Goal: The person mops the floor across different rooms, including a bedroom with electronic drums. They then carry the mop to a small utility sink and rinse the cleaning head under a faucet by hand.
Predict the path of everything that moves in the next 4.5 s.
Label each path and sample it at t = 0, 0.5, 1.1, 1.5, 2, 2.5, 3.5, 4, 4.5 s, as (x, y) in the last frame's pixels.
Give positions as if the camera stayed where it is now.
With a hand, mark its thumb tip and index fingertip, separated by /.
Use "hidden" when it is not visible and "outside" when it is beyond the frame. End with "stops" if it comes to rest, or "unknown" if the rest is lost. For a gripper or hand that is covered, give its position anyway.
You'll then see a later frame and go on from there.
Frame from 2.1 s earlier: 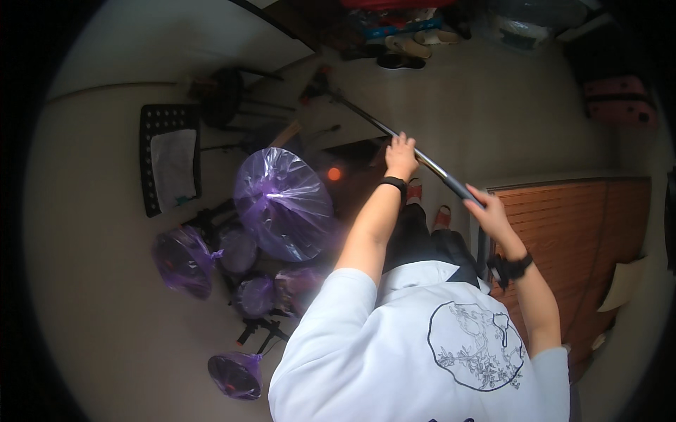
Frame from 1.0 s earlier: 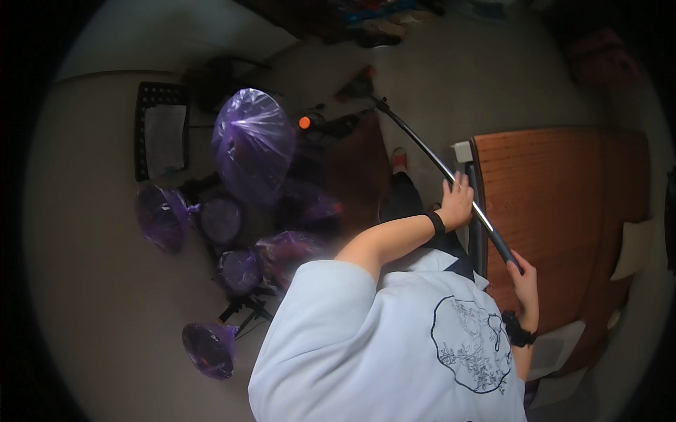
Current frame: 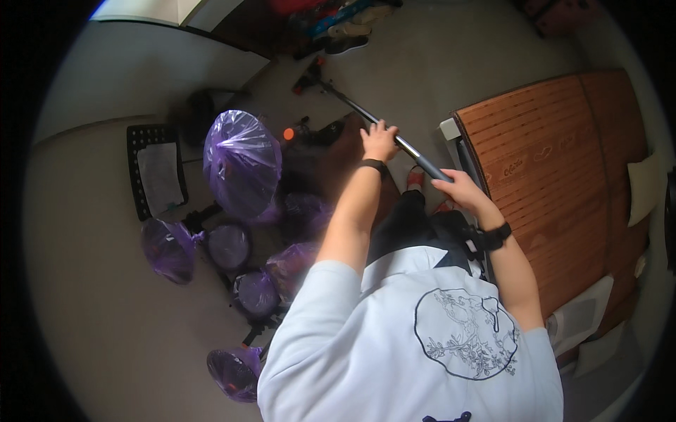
sponge mop with metal pole: (364, 114) (406, 137) (468, 222) (453, 193) (423, 142) (444, 188) (470, 279) (441, 213) (437, 209)
left hand: (399, 148)/(395, 132) (443, 166)/(432, 150) (478, 263)/(484, 253) (462, 226)/(463, 210) (427, 169)/(431, 155) (451, 224)/(455, 208) (478, 318)/(481, 314) (453, 237)/(454, 231) (448, 240)/(451, 228)
right hand: (436, 180)/(436, 180) (474, 215)/(472, 210) (498, 323)/(497, 314) (481, 285)/(478, 280) (445, 228)/(446, 227) (473, 285)/(474, 274) (493, 365)/(496, 356) (473, 298)/(470, 292) (463, 293)/(466, 281)

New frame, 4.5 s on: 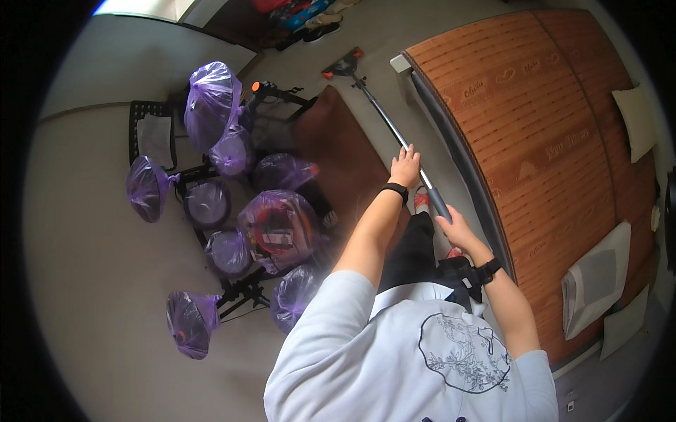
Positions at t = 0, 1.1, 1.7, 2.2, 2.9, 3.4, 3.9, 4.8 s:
sponge mop with metal pole: (391, 128) (471, 271) (454, 226) (435, 193) (488, 289) (497, 325) (487, 270) (499, 315)
left hand: (415, 168)/(417, 156) (490, 323)/(494, 314) (471, 267)/(474, 262) (451, 221)/(453, 215) (500, 317)/(505, 310) (505, 361)/(509, 357) (502, 294)/(503, 291) (503, 339)/(504, 336)
right hand: (437, 218)/(440, 208) (505, 372)/(507, 360) (492, 322)/(494, 310) (474, 279)/(475, 270) (516, 361)/(518, 349) (517, 400)/(524, 388) (523, 346)/(524, 337) (508, 394)/(512, 385)

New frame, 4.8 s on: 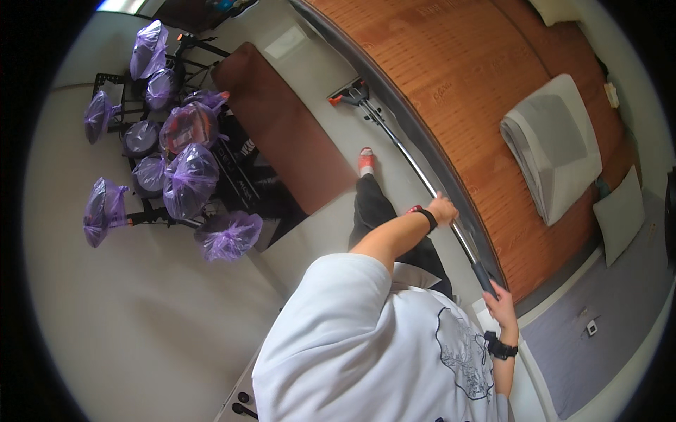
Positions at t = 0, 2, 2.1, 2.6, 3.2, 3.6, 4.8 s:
sponge mop with metal pole: (423, 176) (419, 141) (445, 180) (475, 235) (367, 138) (365, 149) (448, 264)
left hand: (449, 222)/(450, 219) (434, 202)/(454, 177) (456, 230)/(480, 214) (494, 278)/(502, 275) (398, 167)/(399, 160) (387, 172)/(389, 164) (465, 305)/(466, 300)
right hand: (484, 295)/(485, 282) (473, 217)/(469, 213) (495, 260)/(491, 251) (531, 338)/(531, 323) (433, 223)/(430, 215) (418, 227)/(418, 213) (488, 355)/(491, 342)

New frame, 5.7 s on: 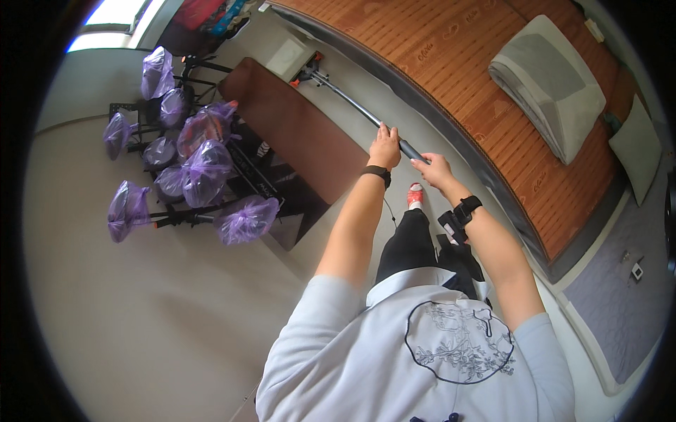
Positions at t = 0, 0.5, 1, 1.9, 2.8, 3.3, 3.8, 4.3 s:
sponge mop with metal pole: (360, 110) (428, 151) (500, 257) (425, 156) (491, 247) (507, 307) (491, 249) (435, 205)
left hand: (394, 143)/(392, 129) (454, 186)/(457, 166) (510, 322)/(522, 312) (445, 204)/(450, 200) (495, 280)/(507, 272) (505, 354)/(508, 349) (501, 290)/(504, 284) (448, 233)/(453, 227)
right hand: (409, 163)/(415, 160) (474, 212)/(474, 208) (529, 347)/(529, 337) (466, 239)/(464, 232) (509, 318)/(510, 309) (515, 387)/(517, 377) (520, 333)/(521, 322) (471, 282)/(469, 269)

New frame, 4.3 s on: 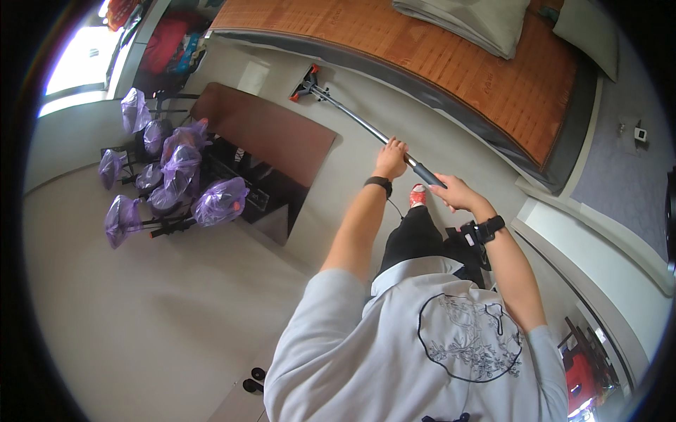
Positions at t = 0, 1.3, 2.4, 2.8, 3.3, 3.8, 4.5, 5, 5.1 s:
sponge mop with metal pole: (368, 126) (517, 268) (427, 251) (474, 272) (520, 289) (465, 287) (395, 290) (448, 263) (445, 251)
left hand: (403, 157)/(406, 150) (542, 308)/(544, 303) (454, 262)/(459, 252) (500, 286)/(503, 274) (543, 305)/(547, 300) (492, 291)/(494, 286) (431, 290)/(434, 284) (489, 264)/(491, 258) (489, 249)/(490, 244)
right hand: (431, 188)/(429, 179) (564, 351)/(565, 336) (495, 310)/(491, 299) (540, 324)/(537, 308) (581, 335)/(581, 320) (534, 328)/(531, 313) (472, 335)/(468, 320) (546, 297)/(544, 280) (551, 277)/(547, 260)

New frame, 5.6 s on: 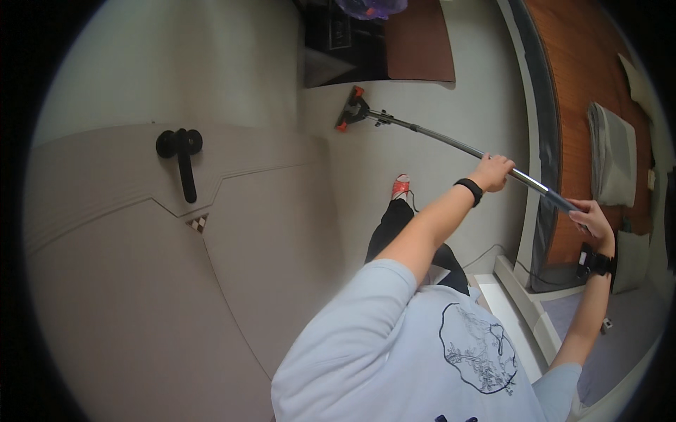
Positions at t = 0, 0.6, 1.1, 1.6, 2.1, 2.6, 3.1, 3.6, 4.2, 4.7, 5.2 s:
sponge mop with metal pole: (465, 149) (390, 77) (437, 173) (471, 247) (462, 256) (441, 284) (470, 379) (469, 408) (451, 346) (442, 373) outside
left hand: (503, 179)/(509, 170) (435, 94)/(438, 78) (471, 212)/(474, 200) (487, 294)/(488, 283) (474, 283)/(479, 276) (448, 311)/(456, 304) (469, 396)/(479, 386) outside (449, 349)/(454, 344) (444, 375)/(450, 368) outside
right hand: (572, 214)/(565, 202) (507, 80)/(503, 76) (521, 268)/(521, 251) (509, 352)/(514, 333) (503, 362)/(508, 339) (463, 394)/(471, 372) outside outside (462, 417)/(468, 405) outside outside

